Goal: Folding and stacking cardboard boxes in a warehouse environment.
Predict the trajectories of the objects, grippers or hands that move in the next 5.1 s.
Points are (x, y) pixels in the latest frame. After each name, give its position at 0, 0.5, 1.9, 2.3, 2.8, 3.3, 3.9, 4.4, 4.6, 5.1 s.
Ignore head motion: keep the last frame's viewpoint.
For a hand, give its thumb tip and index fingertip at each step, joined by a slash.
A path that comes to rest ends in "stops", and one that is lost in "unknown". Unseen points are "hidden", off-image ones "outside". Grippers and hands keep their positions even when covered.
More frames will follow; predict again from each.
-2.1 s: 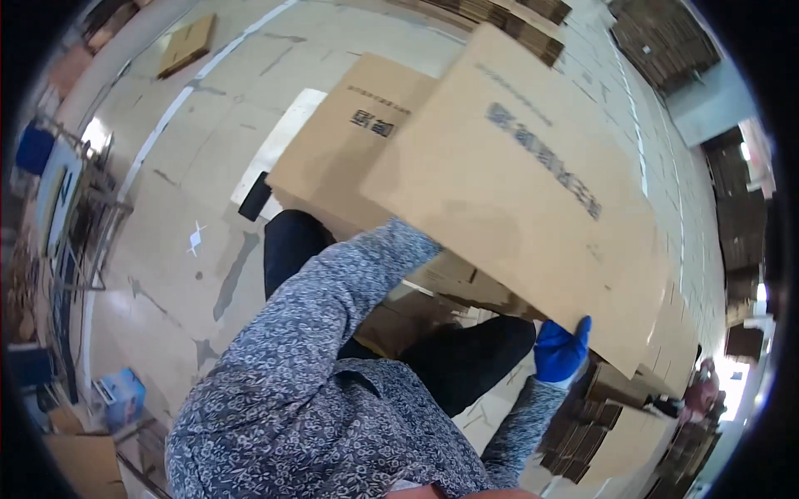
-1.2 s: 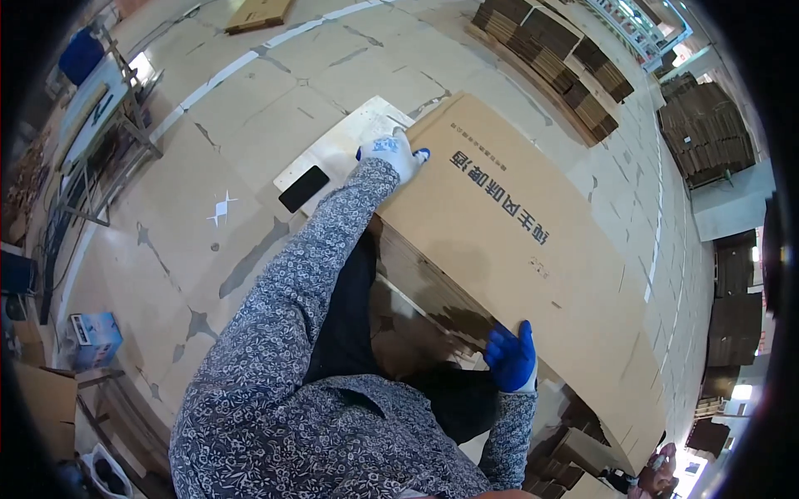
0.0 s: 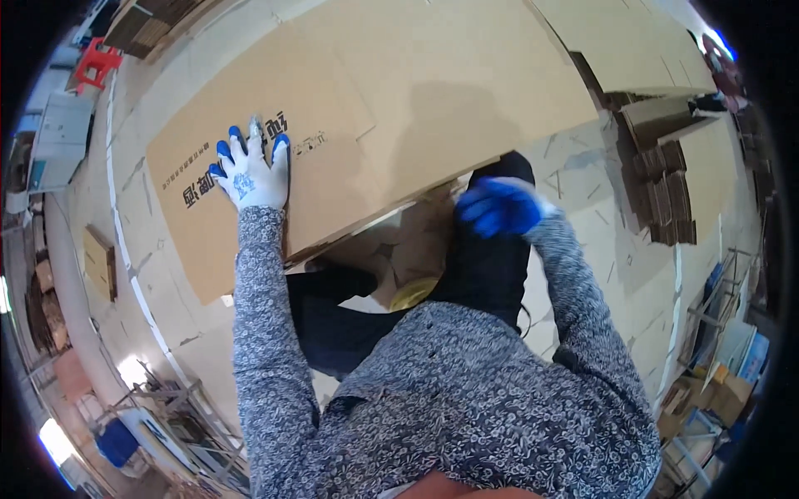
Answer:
printed flat cardboard box: (368, 119) (298, 137) (364, 101) (364, 101) (364, 101) (364, 101) (364, 101) (364, 101) hidden hidden
printed flat cardboard box: (630, 44) (630, 44) (626, 26) (640, 29) (617, 48) (614, 73) (395, 79) outside outside (558, 2)
left hand: (280, 142)/(252, 119) (287, 142)/(258, 121) (365, 117)/(350, 75) (352, 115)/(343, 76) (339, 120)/(327, 80) (355, 116)/(346, 75) (354, 157)/(309, 135) (231, 152)/(187, 142) (195, 144)/(189, 166) (221, 123)/(208, 158)
right hand: (491, 178)/(465, 198) (460, 56)/(450, 28) (578, 73)/(613, 48) (597, 69)/(602, 55) (681, 104)/(682, 118) (652, 126)/(645, 119) (619, 119)/(593, 94) (592, 76)/(565, 76) (585, 71)/(558, 80) (573, 100)/(550, 175)

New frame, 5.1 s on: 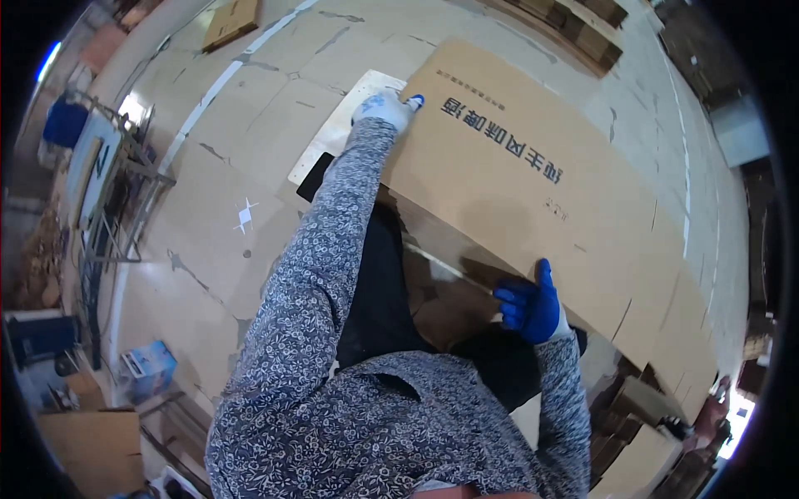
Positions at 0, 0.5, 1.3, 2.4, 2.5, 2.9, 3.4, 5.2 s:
printed flat cardboard box: (549, 193) (530, 209) (591, 226) (528, 189) (530, 192) (535, 189) (535, 208) (405, 139)
printed flat cardboard box: (693, 356) (693, 356) (693, 356) (693, 356) (693, 356) (693, 356) (693, 356) (668, 338)
left hand: (420, 102)/(392, 101) (405, 95)/(388, 71) unknown
right hand: (544, 257)/(502, 280) (532, 250)/(487, 263) (644, 270)/(640, 252) (606, 250)/(624, 234) (602, 249)/(621, 233) (599, 248)/(618, 232) (585, 271)/(617, 252) (667, 398)/(664, 382)

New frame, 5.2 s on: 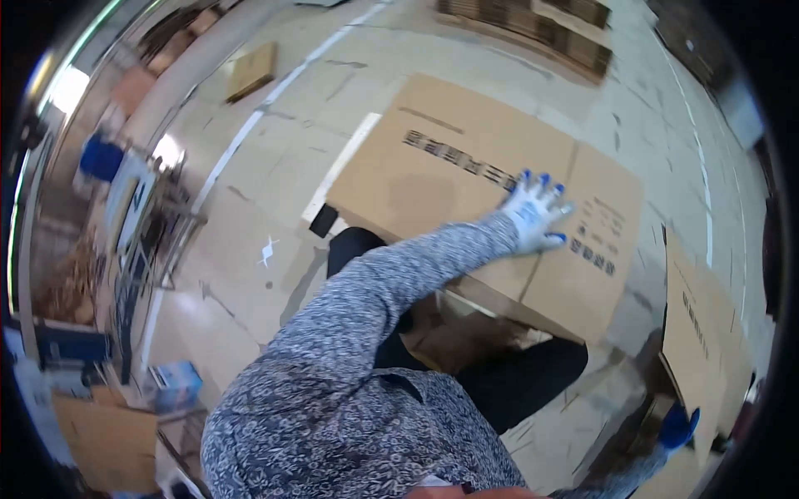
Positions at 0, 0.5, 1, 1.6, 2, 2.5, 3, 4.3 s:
printed flat cardboard box: (693, 343) (547, 185) (537, 191) (550, 202) (549, 211) (550, 214) (556, 221) (510, 199)
left hand: (561, 236)/(570, 199) (503, 166)/(484, 153) (391, 132)/(378, 124) (403, 127)/(383, 138) (398, 125)/(379, 135) (516, 181)/(514, 143) (510, 190)/(510, 153) (576, 246)/(590, 209)
right hand: (696, 411)/(693, 394) (582, 268)/(567, 247) (552, 259)/(533, 248) (503, 248)/(463, 266) (495, 247)/(453, 267) (483, 257)/(444, 271) (620, 329)/(634, 314) (609, 263)/(636, 239)

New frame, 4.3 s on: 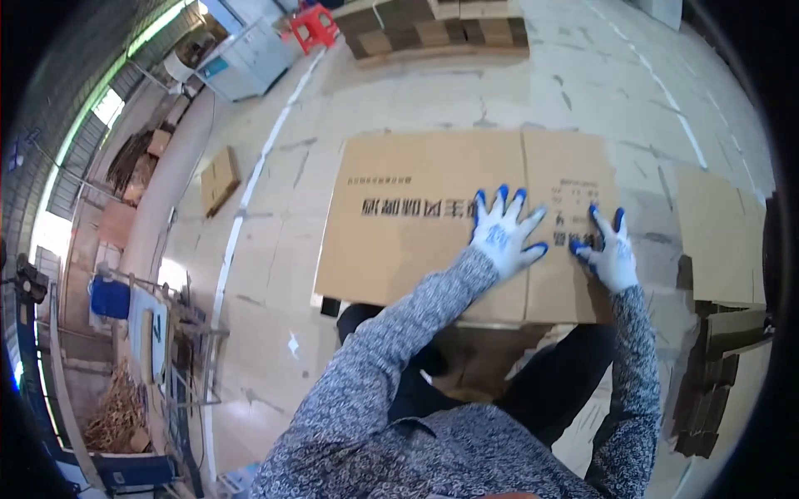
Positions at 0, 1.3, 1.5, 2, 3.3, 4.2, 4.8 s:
printed flat cardboard box: (724, 237) (733, 211) (694, 261) (693, 266) (483, 217) (525, 225) (555, 240)
left hand: (541, 249)/(542, 207) (545, 246)/(540, 208) (541, 250)/(545, 210) (532, 244)/(530, 202) (350, 203)/(334, 194) (368, 192)/(350, 186) (485, 224)/(472, 188)
right hand: (585, 246)/(603, 208) (759, 300)/(764, 284) (744, 330)/(743, 334) (734, 327)/(722, 313) (563, 275)/(547, 270) (515, 287)/(486, 315) (653, 320)/(641, 310)

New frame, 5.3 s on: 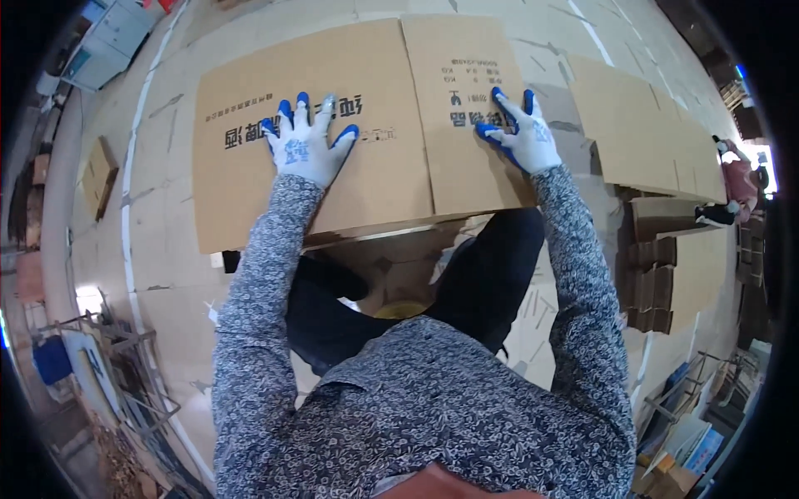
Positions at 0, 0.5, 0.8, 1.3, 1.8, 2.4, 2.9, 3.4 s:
printed flat cardboard box: (362, 131) (360, 127) (361, 134) (354, 132) (360, 147) (376, 133) stops
printed flat cardboard box: (649, 137) (649, 137) (649, 137) (649, 137) (649, 137) (643, 140) (645, 138) (602, 151)
right hand: (491, 122)/(507, 92) (522, 84)/(524, 87) (525, 86)/(525, 90) (508, 79)/(526, 65) (471, 124)/(464, 83) (596, 140)/(626, 129) (606, 173)/(615, 150) (667, 193)/(681, 197)

